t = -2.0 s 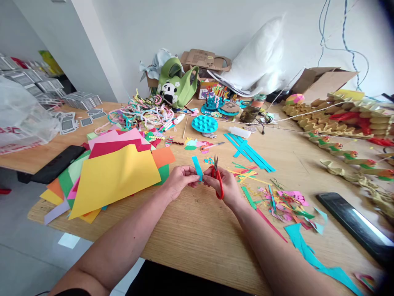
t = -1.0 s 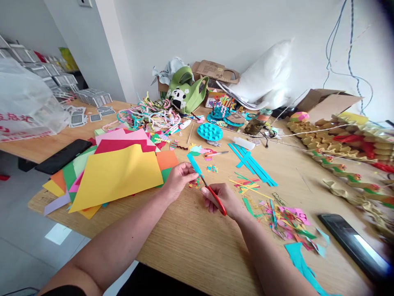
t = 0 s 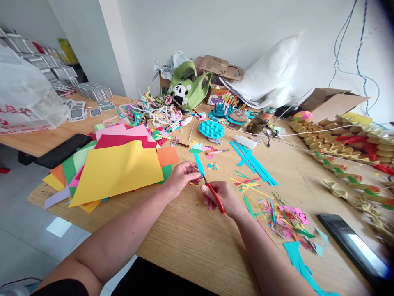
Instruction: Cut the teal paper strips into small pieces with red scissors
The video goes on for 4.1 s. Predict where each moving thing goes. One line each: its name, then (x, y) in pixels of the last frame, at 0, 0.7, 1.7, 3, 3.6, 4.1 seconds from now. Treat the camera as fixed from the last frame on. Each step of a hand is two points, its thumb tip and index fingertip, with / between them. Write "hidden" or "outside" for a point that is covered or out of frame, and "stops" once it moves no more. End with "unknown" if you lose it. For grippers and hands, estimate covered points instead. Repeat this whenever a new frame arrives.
left hand: (203, 174)/(199, 169) (203, 175)/(201, 171) (204, 176)/(200, 172) (203, 175)/(200, 172) (203, 175)/(200, 173) (204, 176)/(202, 178)

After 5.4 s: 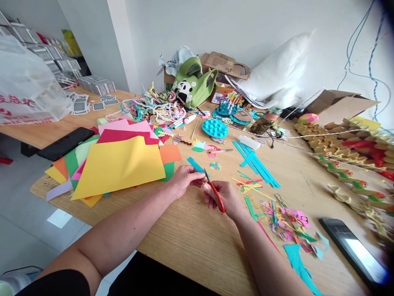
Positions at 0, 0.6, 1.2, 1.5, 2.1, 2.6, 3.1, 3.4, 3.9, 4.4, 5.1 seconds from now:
short teal paper strip: (196, 165) (197, 165) (200, 164) (199, 165) (203, 164) (206, 165) (208, 165) (208, 165) (209, 167) (210, 167) (215, 173)

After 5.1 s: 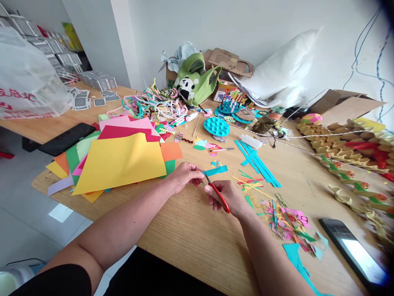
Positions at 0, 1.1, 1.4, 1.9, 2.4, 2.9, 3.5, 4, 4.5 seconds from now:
short teal paper strip: (216, 171) (218, 177) (218, 177) (218, 178) (218, 178) (214, 178) (219, 182) stops

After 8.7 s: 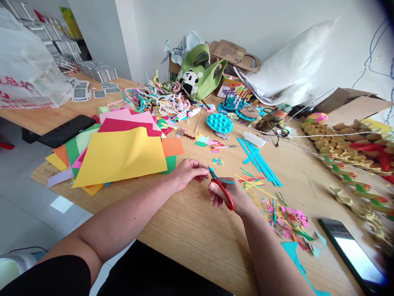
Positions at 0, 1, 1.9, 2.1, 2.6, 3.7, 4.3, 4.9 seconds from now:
red-handled scissors: (221, 187) (222, 187) (221, 187) (221, 187) (221, 187) (227, 181) (225, 178) (223, 178)
short teal paper strip: (222, 181) (225, 182) (225, 182) (225, 182) (225, 182) hidden (208, 184) (208, 184)
left hand: (211, 172)/(209, 173) (211, 174)/(208, 174) (210, 172)/(208, 172) (211, 172)/(209, 173) (210, 171)/(207, 172) (196, 174)/(196, 177) (201, 173)/(198, 175) (207, 177)/(205, 177)
right hand: (206, 187)/(211, 197) (207, 187)/(214, 199) (207, 187)/(214, 197) (207, 186)/(214, 197) (206, 187)/(215, 198) (211, 179)/(220, 188) (216, 174)/(220, 176) (218, 173)/(218, 174)

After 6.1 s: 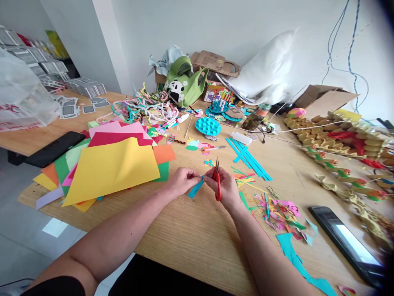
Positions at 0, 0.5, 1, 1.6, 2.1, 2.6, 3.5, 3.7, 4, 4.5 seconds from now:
red-handled scissors: (218, 178) (223, 175) (227, 174) (219, 177) (207, 186) stops
short teal paper strip: (196, 188) (199, 185) (196, 178) (192, 187) (190, 178) (190, 179) stops
left hand: (204, 180)/(202, 182) (202, 170)/(205, 182) (203, 176)/(199, 179) (205, 177)/(201, 179) (199, 169)/(196, 171) stops
right hand: (202, 177)/(206, 177) (207, 174)/(212, 173) (213, 171)/(215, 169) (203, 175)/(207, 176) (194, 182)/(199, 193) stops

